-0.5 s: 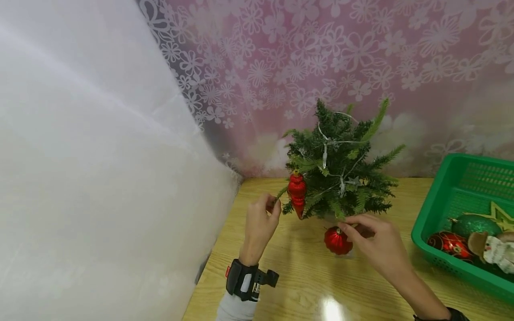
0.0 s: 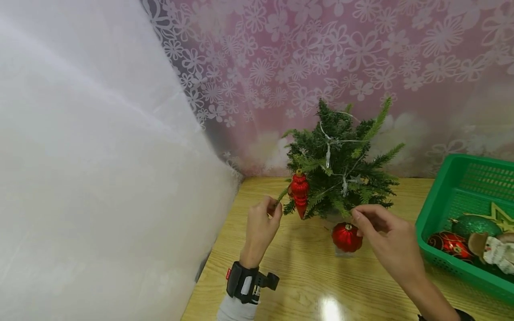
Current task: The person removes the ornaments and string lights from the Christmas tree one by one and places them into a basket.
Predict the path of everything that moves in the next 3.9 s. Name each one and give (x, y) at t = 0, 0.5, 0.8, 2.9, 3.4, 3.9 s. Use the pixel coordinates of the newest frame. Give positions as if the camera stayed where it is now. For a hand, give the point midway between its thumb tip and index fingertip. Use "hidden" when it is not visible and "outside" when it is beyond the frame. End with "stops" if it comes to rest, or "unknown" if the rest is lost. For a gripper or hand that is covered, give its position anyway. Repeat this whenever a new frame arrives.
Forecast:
red ribbed round ornament: (347, 237) (344, 238) (344, 254) hidden (485, 262) (485, 264)
left hand: (284, 205) (285, 208) (287, 212) (309, 240) (310, 236) unknown

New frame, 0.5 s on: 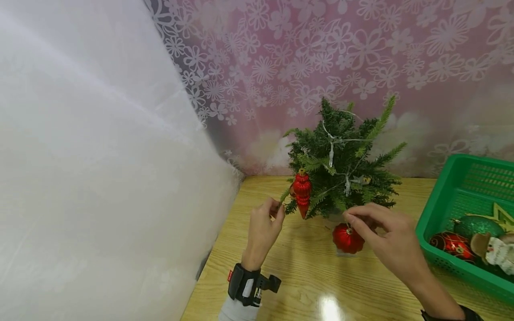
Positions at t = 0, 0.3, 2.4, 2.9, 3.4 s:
red ribbed round ornament: (349, 238) (348, 254) hidden (487, 263) (487, 265)
left hand: (287, 207) (289, 211) (311, 239) (311, 235) unknown

